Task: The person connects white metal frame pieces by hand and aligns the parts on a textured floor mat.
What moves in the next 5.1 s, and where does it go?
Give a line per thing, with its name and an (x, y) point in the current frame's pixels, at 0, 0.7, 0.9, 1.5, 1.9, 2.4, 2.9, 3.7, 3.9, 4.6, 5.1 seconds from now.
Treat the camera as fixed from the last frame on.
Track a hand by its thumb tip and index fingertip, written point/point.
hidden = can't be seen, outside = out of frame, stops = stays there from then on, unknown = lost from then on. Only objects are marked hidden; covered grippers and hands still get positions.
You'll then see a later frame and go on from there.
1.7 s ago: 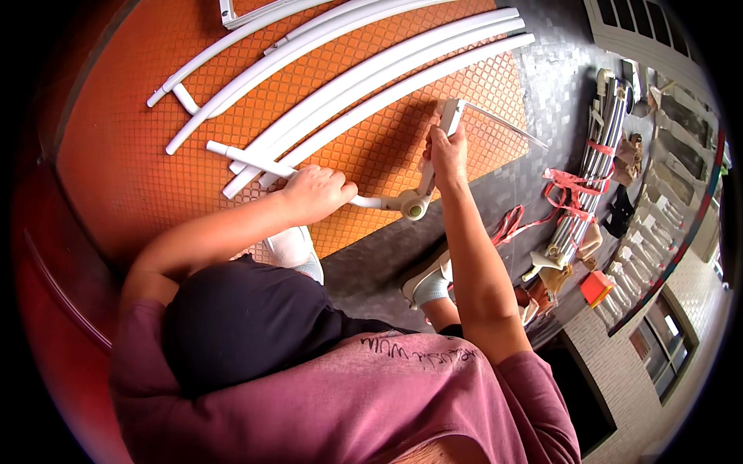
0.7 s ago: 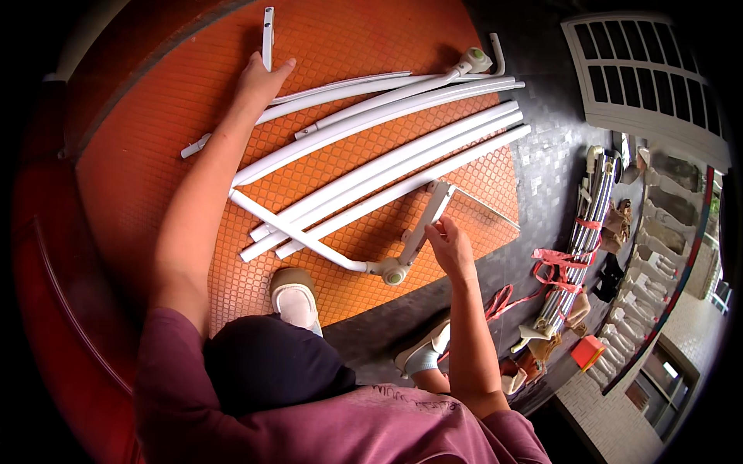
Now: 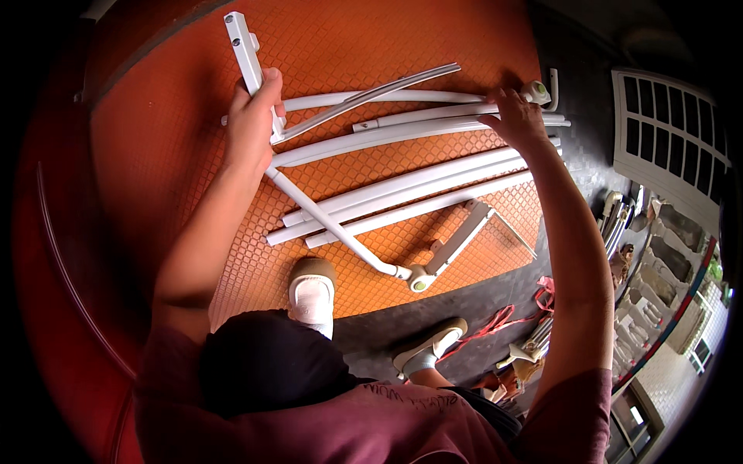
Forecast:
white L-shaped metal bracket: (276, 130) (287, 148) (293, 150) (476, 429) outside (587, 463) (577, 461) (555, 403) (553, 407) (533, 380) (542, 354)
white tube with green-button joint: (459, 110) (461, 115) (479, 129) (632, 217) (654, 271) (635, 279) (631, 264) (635, 258) (640, 257) (633, 245) (591, 232)
left hand: (275, 73)/(274, 74) (266, 79)/(274, 98) (267, 77)/(279, 98) unknown
right hand: (482, 118)/(490, 99) (504, 131)/(502, 117) (518, 149)/(517, 139) (631, 244)/(612, 243) (661, 295)/(647, 297) (632, 316)/(630, 297) (628, 300)/(622, 279) (637, 287)/(634, 269) (642, 283)/(637, 267) (639, 270)/(627, 270) (606, 291)/(583, 267)

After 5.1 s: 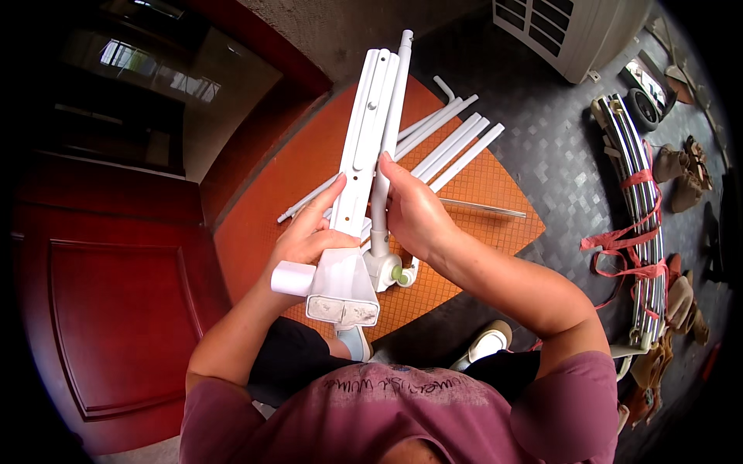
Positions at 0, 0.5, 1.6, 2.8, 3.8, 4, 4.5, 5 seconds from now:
white hinged tube and bracket assembly: (413, 267) (413, 267) (413, 250) (186, 237) (204, 233) (202, 232) (260, 233) (283, 215)
white L-shaped metal bracket: (347, 226) (368, 249) (447, 158) (463, 238) (429, 265) (436, 259) (445, 252) (445, 252)
white tube with green-button joint: (388, 145) (390, 174) (444, 188) (464, 178) (414, 203) (412, 196) (427, 214) (427, 214)
left hand: (353, 244)/(361, 209) (363, 276)/(363, 245) (379, 259)/(386, 264) (110, 265)/(138, 281) (116, 269)/(146, 286) (119, 263)/(155, 277) (127, 270)/(170, 286) (144, 217)/(175, 246)
right hand: (385, 158)/(364, 165) (355, 183)/(348, 192) (466, 122)/(448, 121) (461, 203)/(465, 207) (431, 233)/(435, 219) (432, 212)/(439, 196) (386, 184)/(374, 162) (412, 160)/(414, 162)

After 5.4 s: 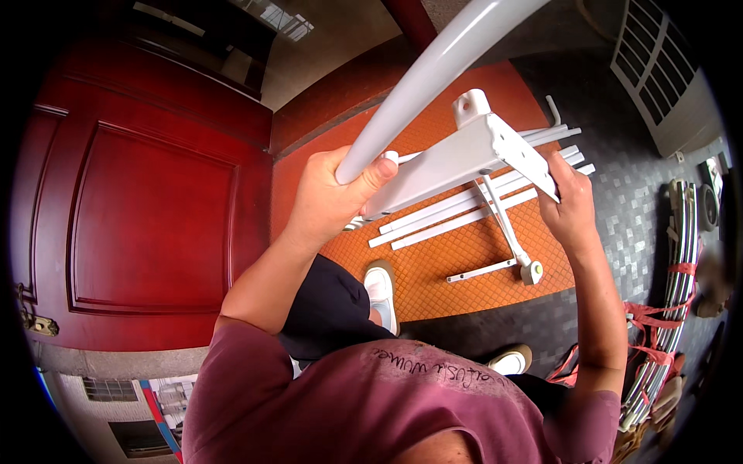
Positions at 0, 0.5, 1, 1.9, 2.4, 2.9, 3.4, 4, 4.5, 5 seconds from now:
white hinged tube and bracket assembly: (418, 180) (442, 177) (462, 179) (482, 203) (448, 213) (426, 196) (487, 232) (505, 242) (551, 265) (551, 265)
white L-shaped metal bracket: (509, 263) (509, 263) (509, 263) (509, 263) (502, 264) (539, 243) (619, 228) (586, 234) (573, 234) (554, 254)
white tube with green-button joint: (504, 220) (504, 220) (504, 220) (504, 220) (498, 214) (542, 183) (633, 181) (603, 188) (588, 193) (571, 203)
left hand: (390, 164)/(378, 178) (404, 189)/(399, 149) (397, 171)/(409, 129) (431, 251)/(447, 220) (419, 239)/(411, 205) (402, 220)/(391, 193) (478, 249)/(471, 223) (501, 260)/(492, 237) (480, 178)/(467, 167) (525, 249)/(527, 239)
right hand: (542, 180)/(540, 168) (550, 183)/(548, 172) (536, 182)/(543, 175) (514, 171)/(525, 125) (492, 245)/(503, 228) (537, 219)/(539, 213) (617, 202)/(613, 181) (585, 209)/(584, 194) (567, 210)/(569, 195) (562, 209)/(548, 210)

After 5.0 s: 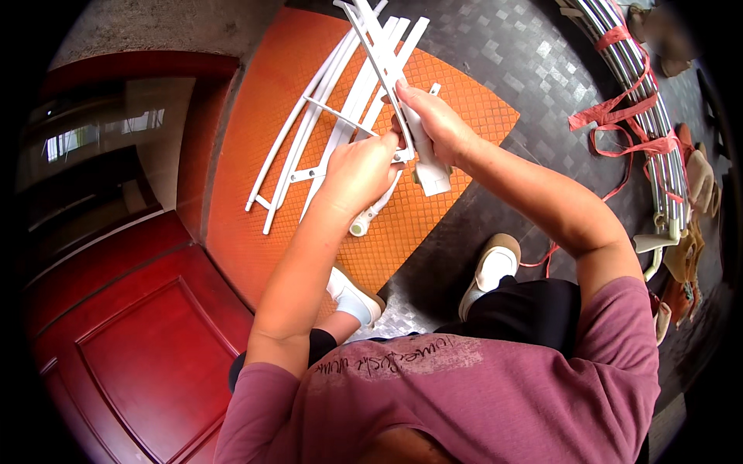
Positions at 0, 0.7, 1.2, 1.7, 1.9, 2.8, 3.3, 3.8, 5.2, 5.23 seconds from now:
white L-shaped metal bracket: (402, 153) (376, 171) (340, 151) (327, 166) (309, 161) (288, 164) (307, 170) (306, 167) (311, 154) (307, 154)
white tube with green-button joint: (397, 79) (404, 88) (422, 70) (413, 62) (412, 63) (353, 93) (356, 94) (538, 24) (392, 72) (388, 76)
left hand: (393, 162)/(389, 150) (389, 193)/(389, 166) (354, 155)/(366, 138) (287, 132)/(334, 139) (261, 131)/(310, 130) (244, 139)/(295, 126) (272, 137)/(316, 124) (271, 140)/(313, 127) (279, 126)/(319, 109) (275, 125)/(315, 108)
right hand: (394, 93)/(388, 105) (394, 94)/(384, 106) (408, 78)/(405, 87) (396, 67)/(394, 79) (391, 73)/(391, 82) (351, 160)/(357, 141) (356, 154)/(357, 140) (525, 41)/(519, 29) (381, 125)/(384, 117) (384, 128)/(387, 120)

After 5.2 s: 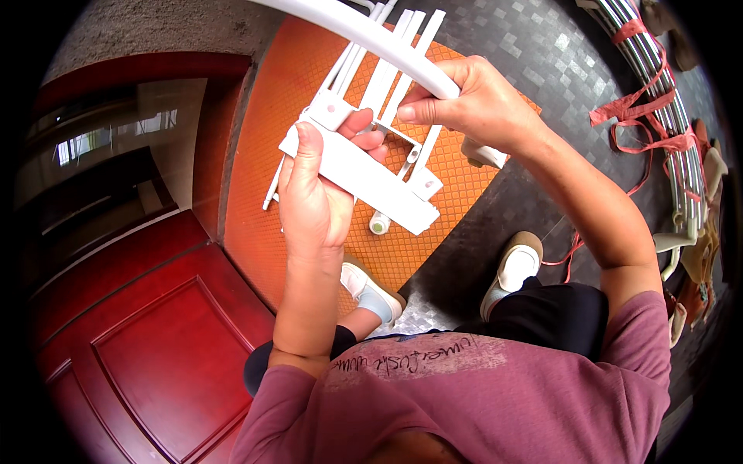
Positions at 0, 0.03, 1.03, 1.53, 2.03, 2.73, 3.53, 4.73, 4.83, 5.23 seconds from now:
white L-shaped metal bracket: (334, 157) (330, 156) (286, 157) (264, 152) (253, 142) (244, 151) (245, 153) (370, 176) (361, 206) (364, 227)
white tube with green-button joint: (416, 67) (411, 71) (529, 20) (559, 21) (406, 76) (391, 81) (557, 26) (466, 78) (460, 93) (435, 152)
left hand: (296, 125)/(338, 107) (292, 124)/(333, 105) (232, 148)/(264, 122) (213, 172)/(241, 130) (190, 173)/(217, 121) (182, 186)/(205, 129) (185, 191)/(212, 129) (376, 190)/(374, 172) (358, 209)/(351, 200) (356, 227)/(359, 223)
right hand: (405, 123)/(407, 114) (407, 126)/(410, 118) (513, 23)/(527, 23) (546, 26)/(555, 30) (396, 124)/(399, 137) (396, 129)/(397, 145) (554, 34)/(563, 35) (462, 84)/(452, 94) (452, 106)/(445, 115) (426, 175)/(424, 185)

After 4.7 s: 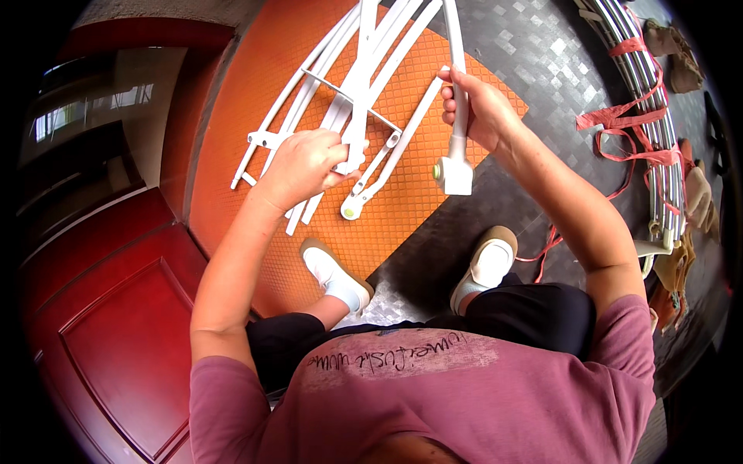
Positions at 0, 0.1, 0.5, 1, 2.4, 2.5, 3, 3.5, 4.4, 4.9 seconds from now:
white L-shaped metal bracket: (351, 157) (337, 188) (337, 211) (365, 183) (380, 122) (380, 122) (378, 120) (378, 120) (378, 120) (387, 125)
white tube with green-button joint: (459, 67) (450, 81) (417, 139) (434, 145) (424, 149) (425, 149) (417, 160) (404, 150) (421, 147) (422, 147)
left hand: (354, 173)/(352, 153) (333, 191)/(326, 182) (328, 211)/(331, 207) (351, 188)/(359, 184) (388, 131)/(377, 119) (383, 135)/(371, 121) (376, 243)/(359, 214) (360, 232)/(352, 201) (361, 145)/(334, 127) (384, 148)/(377, 133)
right hand: (454, 72)/(441, 81) (440, 93)/(432, 102) (405, 162)/(402, 172) (418, 171)/(422, 170) (411, 161)/(406, 157) (412, 160)/(409, 157) (403, 172)/(399, 167) (387, 173)/(396, 184) (419, 155)/(423, 165) (425, 155)/(426, 167)

